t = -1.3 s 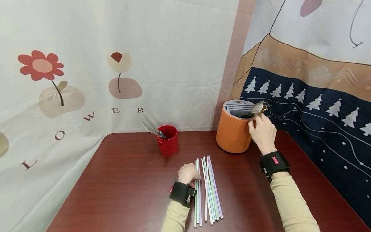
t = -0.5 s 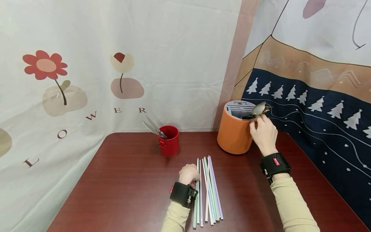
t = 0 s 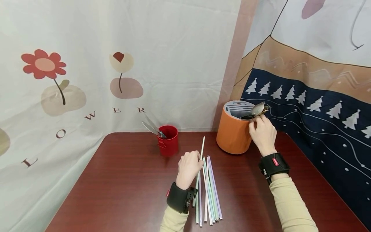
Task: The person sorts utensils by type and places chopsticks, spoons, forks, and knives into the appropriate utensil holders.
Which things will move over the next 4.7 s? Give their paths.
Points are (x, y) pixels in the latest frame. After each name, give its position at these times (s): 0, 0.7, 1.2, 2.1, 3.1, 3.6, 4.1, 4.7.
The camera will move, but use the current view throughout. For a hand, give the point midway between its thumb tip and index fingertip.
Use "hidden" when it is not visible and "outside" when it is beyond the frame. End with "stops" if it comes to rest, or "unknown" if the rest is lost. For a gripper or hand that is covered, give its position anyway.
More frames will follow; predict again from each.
pale green chopstick: (199, 171) (218, 128) (226, 106) (236, 112) (250, 112) stops
left hand: (200, 163) (220, 127) (229, 106) (236, 109) (218, 145) (212, 156) (198, 174) (200, 177)

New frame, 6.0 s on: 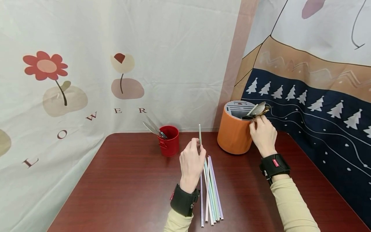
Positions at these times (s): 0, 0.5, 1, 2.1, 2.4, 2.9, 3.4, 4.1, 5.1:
pale green chopstick: (201, 144) (201, 139) (214, 118) (242, 110) (251, 109) stops
lavender chopstick: (202, 193) (202, 193) (202, 193) (202, 193) (202, 193) (202, 193) (202, 193) (202, 193) (199, 185)
left hand: (202, 145) (204, 140) (217, 118) (235, 113) (230, 123) (214, 144) (206, 159) (202, 180) (198, 173)

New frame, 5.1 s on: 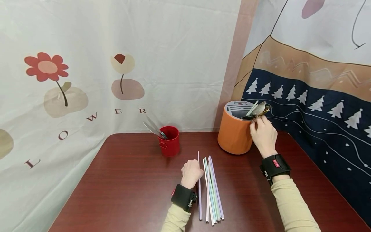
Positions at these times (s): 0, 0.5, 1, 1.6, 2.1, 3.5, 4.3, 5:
lavender chopstick: (199, 185) (199, 177) (200, 164) (201, 147) (210, 141) (238, 113) (248, 108) (248, 108)
left hand: (199, 173) (198, 166) (200, 154) (201, 145) (212, 141) (235, 113) (224, 135) (208, 163)

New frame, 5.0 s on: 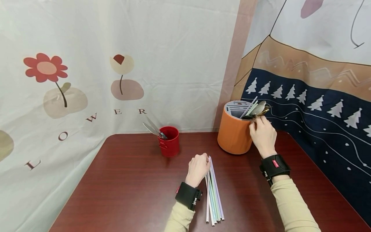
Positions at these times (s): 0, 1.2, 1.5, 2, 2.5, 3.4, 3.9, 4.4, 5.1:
pale pink chopstick: (208, 192) (208, 192) (207, 193) (206, 193) (204, 183) (204, 161) (203, 146) (209, 141) (229, 110)
left hand: (208, 163) (207, 178) (206, 177) (205, 175) (203, 170) (204, 154) (205, 146) (214, 141) (234, 111)

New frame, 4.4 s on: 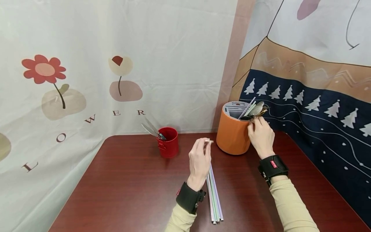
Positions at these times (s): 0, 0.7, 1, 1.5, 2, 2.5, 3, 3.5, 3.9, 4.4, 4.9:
pale pink chopstick: (208, 142) (227, 110) (231, 110) (239, 107) hidden hidden hidden hidden hidden hidden hidden
left hand: (212, 142) (232, 111) (234, 109) (237, 113) (228, 130) (216, 151) (210, 167) (208, 178) (209, 181) (211, 179) (209, 176)

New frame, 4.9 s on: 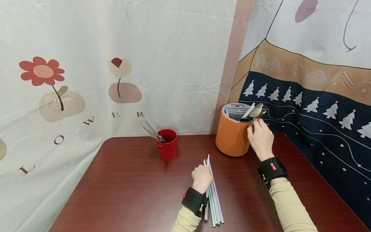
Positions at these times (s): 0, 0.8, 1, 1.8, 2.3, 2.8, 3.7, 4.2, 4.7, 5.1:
pale pink chopstick: (208, 187) (209, 164) (209, 158) (213, 145) (221, 132) (230, 115) (250, 110) stops
left hand: (209, 178) (209, 161) (209, 157) (216, 147) (225, 132) (233, 115) (232, 121) (222, 141) (211, 164) (207, 179)

